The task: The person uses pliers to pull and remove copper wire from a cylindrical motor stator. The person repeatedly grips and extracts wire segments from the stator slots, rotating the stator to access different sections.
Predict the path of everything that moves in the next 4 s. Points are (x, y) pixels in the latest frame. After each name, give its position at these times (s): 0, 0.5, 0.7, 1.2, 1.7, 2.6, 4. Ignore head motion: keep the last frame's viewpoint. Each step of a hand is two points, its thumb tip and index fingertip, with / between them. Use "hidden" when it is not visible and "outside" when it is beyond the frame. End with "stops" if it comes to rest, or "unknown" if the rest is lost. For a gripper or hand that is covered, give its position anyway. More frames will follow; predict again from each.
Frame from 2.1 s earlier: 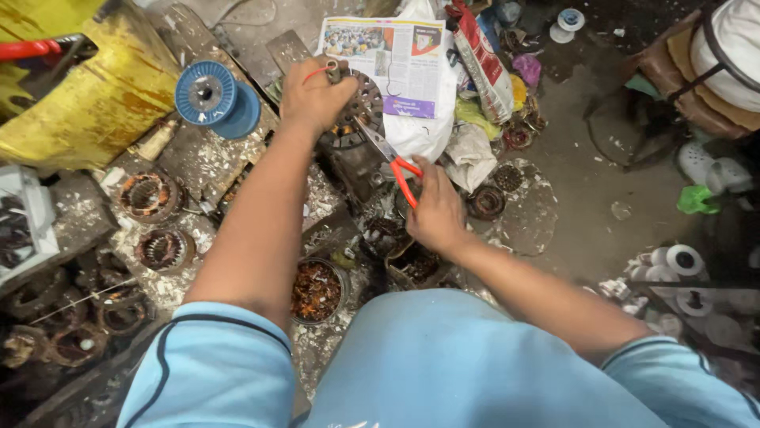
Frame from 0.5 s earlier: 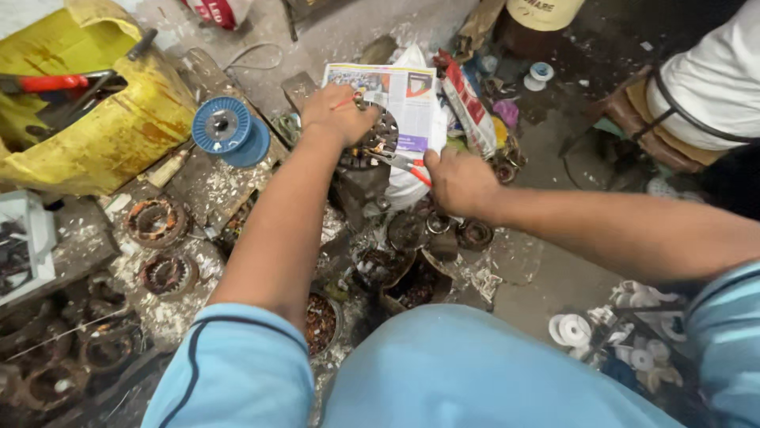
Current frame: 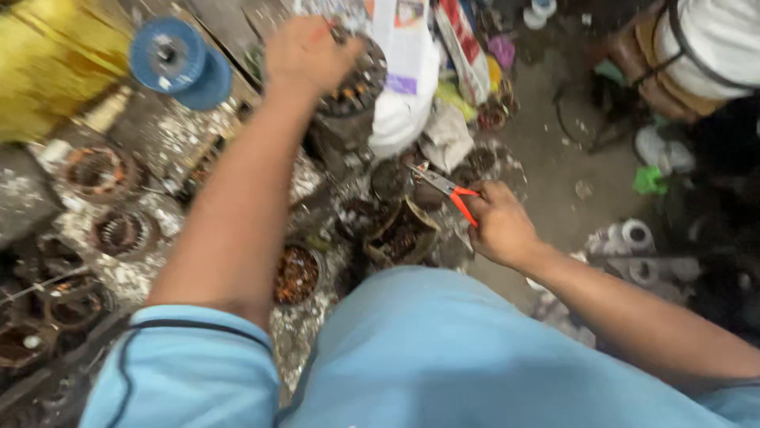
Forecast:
red-handled long-nose pliers: (451, 190) (449, 238) (430, 194) (409, 133) (403, 137) (394, 140) (419, 124)
right hand: (477, 229)/(463, 204) (469, 270)/(451, 255) (468, 248)/(429, 208) (430, 178)/(404, 148) (423, 184)/(405, 161) (458, 148)/(391, 151) (441, 149)/(448, 121)

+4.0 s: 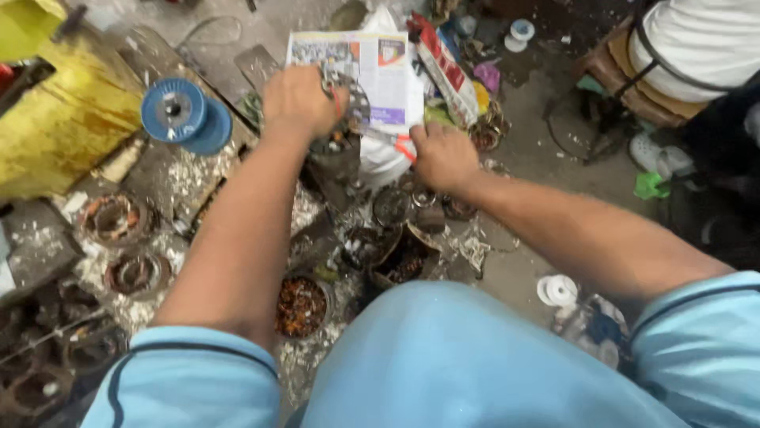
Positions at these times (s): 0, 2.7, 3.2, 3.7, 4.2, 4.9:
red-handled long-nose pliers: (397, 143) (404, 204) (379, 164) (377, 174) (381, 156) (376, 165)
right hand: (420, 163)/(423, 137) (439, 253)/(424, 234) (410, 201)/(387, 191) (409, 188)/(393, 184) (422, 196)/(405, 189) (409, 206)/(402, 184)

